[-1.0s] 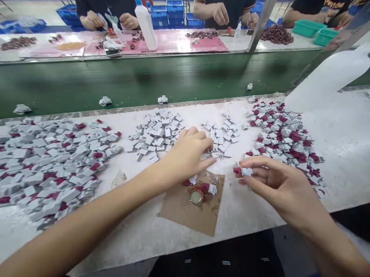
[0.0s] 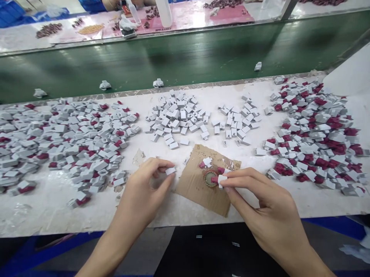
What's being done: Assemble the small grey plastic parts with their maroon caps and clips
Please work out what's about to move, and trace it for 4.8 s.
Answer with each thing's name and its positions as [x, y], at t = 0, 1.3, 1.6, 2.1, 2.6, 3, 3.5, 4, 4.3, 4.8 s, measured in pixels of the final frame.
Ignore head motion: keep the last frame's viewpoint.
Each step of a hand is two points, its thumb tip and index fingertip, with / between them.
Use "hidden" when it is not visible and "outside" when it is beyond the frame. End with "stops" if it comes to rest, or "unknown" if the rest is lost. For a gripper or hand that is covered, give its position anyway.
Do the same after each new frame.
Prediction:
grey and maroon plastic part: [220, 180] [252, 152] [267, 129] [187, 31] [125, 38] [80, 44] stops
small grey plastic clip: [171, 171] [235, 151] [239, 136] hidden hidden hidden hidden hidden hidden hidden
grey and maroon plastic part: [258, 66] [258, 66] [258, 66] [258, 66] [217, 51] [255, 164] [266, 180] [241, 184] [217, 182] [242, 162]
small grey plastic clip: hidden hidden hidden hidden hidden hidden [216, 105] [203, 147] [202, 155] [225, 156]
left hand: [172, 171]/[173, 168] [247, 158]/[245, 151] [245, 143]/[248, 132] [200, 90]/[200, 85] unknown
right hand: [226, 187]/[219, 188] [248, 155]/[244, 145] [249, 141]/[248, 135] [228, 84]/[222, 76] [222, 74]/[224, 80] [256, 171]/[250, 163] [264, 191]/[260, 178] [246, 190]/[236, 185] [227, 188]/[211, 183] [246, 161]/[245, 154]

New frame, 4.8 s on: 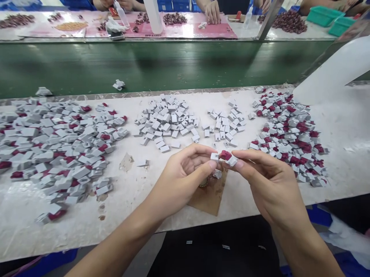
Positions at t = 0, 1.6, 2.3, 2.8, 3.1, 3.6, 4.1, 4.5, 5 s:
grey and maroon plastic part: [228, 158] hidden [134, 87] stops
grey and maroon plastic part: hidden hidden hidden hidden [264, 102] [305, 143] [273, 180] [247, 186] [212, 186]
small grey plastic clip: hidden hidden hidden hidden hidden hidden [245, 111] [159, 176] [165, 179]
right hand: [233, 160]/[232, 154] [254, 120]/[249, 116] [266, 112]/[261, 108] [258, 111]/[258, 107] [256, 109]/[258, 104] [289, 147]/[283, 143] [260, 186]/[257, 178] [250, 197]/[242, 194] [221, 189]/[210, 186]

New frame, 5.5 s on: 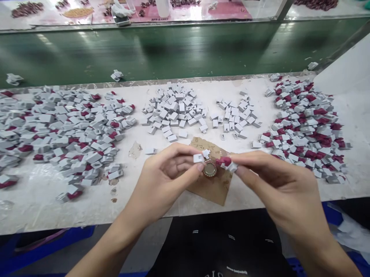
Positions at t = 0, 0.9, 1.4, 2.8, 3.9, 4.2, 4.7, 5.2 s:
grey and maroon plastic part: [229, 164] [237, 150] [205, 70] [88, 56] stops
small grey plastic clip: [198, 158] [233, 145] hidden hidden hidden hidden hidden hidden
grey and maroon plastic part: hidden hidden [301, 74] [269, 156] [224, 170] [223, 167] [219, 167] hidden
small grey plastic clip: hidden hidden hidden [208, 115] [207, 161] [188, 152] [199, 152] [220, 147]
left hand: [208, 163]/[203, 155] [245, 155]/[243, 151] [216, 66]/[205, 72] [215, 117]/[211, 109] [227, 162]/[221, 163] [201, 156]/[200, 151] [208, 157]/[203, 148] [234, 159]/[227, 146]
right hand: [234, 166]/[229, 160] [244, 153]/[244, 145] [279, 92]/[271, 85] [258, 173]/[256, 164] [233, 176]/[224, 170] [229, 173]/[225, 167] [227, 173]/[226, 161] [242, 148]/[241, 143]

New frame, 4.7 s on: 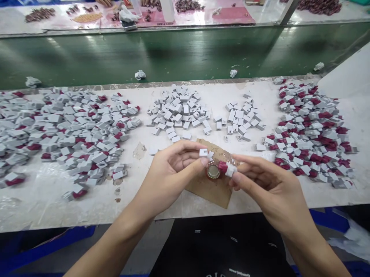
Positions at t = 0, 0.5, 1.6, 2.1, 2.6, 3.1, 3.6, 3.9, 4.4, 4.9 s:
grey and maroon plastic part: [228, 168] hidden [183, 53] [198, 57] [187, 61] stops
small grey plastic clip: [204, 153] [226, 149] hidden hidden hidden hidden hidden hidden hidden hidden
grey and maroon plastic part: [234, 73] [234, 73] hidden [253, 108] [268, 160] [265, 170] [235, 162] [243, 153] [288, 117] hidden
small grey plastic clip: hidden hidden hidden hidden [229, 104] [219, 97] [199, 135] [209, 133] [236, 134] [232, 132]
left hand: [213, 158]/[208, 150] [240, 161]/[232, 148] [188, 73]/[181, 65] [203, 75]/[197, 69] [226, 109]/[226, 105] [222, 108]/[220, 99] [207, 143]/[203, 135] [218, 143]/[214, 133] [254, 146]/[246, 134] [241, 138]/[242, 134]
right hand: [232, 174]/[231, 163] [248, 150]/[247, 145] [204, 75]/[194, 71] [254, 128]/[250, 128] [265, 185]/[258, 178] [256, 185]/[250, 183] [231, 176]/[221, 174] [233, 169]/[227, 165] [256, 138]/[254, 133] [242, 137]/[241, 132]

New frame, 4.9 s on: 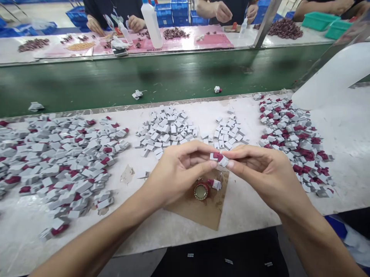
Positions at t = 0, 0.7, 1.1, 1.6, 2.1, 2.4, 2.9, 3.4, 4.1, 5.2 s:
grey and maroon plastic part: [218, 89] [216, 83] [236, 169] [250, 184] [207, 198] [194, 207] [195, 214] hidden hidden [199, 86]
small grey plastic clip: hidden hidden hidden [210, 114] [160, 185] [162, 200] [159, 211] [186, 183] [215, 166] hidden
grey and maroon plastic part: hidden [270, 83] [270, 83] [270, 83] [270, 83] [270, 83] [270, 83] [270, 83] [270, 83] [215, 88]
left hand: [222, 162]/[223, 158] [203, 91]/[200, 89] [214, 112]/[215, 109] [214, 117]/[211, 115] [157, 188]/[162, 183] [157, 204]/[165, 198] [161, 216]/[165, 204] [194, 191]/[189, 183] [225, 175]/[221, 167] [203, 85]/[200, 90]
right hand: [222, 162]/[221, 158] [217, 92]/[211, 91] [248, 186]/[244, 185] [248, 195]/[243, 188] [219, 198]/[210, 198] [218, 199]/[208, 200] [218, 200]/[208, 201] [226, 184]/[226, 177] [228, 171]/[227, 165] [217, 91]/[212, 89]

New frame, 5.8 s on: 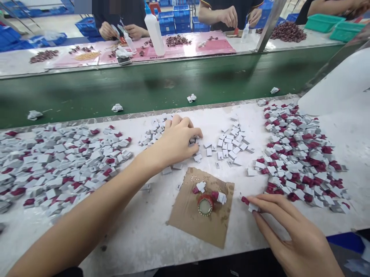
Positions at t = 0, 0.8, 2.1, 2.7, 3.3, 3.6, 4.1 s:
grey and maroon plastic part: [250, 204] [247, 217] [216, 226] [234, 212] [207, 107] [203, 99] [194, 100]
small grey plastic clip: hidden [194, 137] [166, 201] [219, 194] hidden hidden hidden
grey and maroon plastic part: [275, 90] [275, 90] [275, 90] [275, 90] [275, 90] [218, 91] [246, 198]
left hand: [195, 144]/[200, 141] [195, 147]/[196, 144] [175, 202]/[172, 197] [233, 204]/[227, 194] [205, 111]/[204, 109] [204, 101]/[202, 100] [194, 136]/[193, 138]
right hand: [256, 215]/[245, 202] [255, 217]/[246, 214] [225, 213]/[218, 210] [236, 199]/[233, 192] [232, 105]/[223, 95] [219, 96]/[213, 93] [254, 209]/[246, 207]

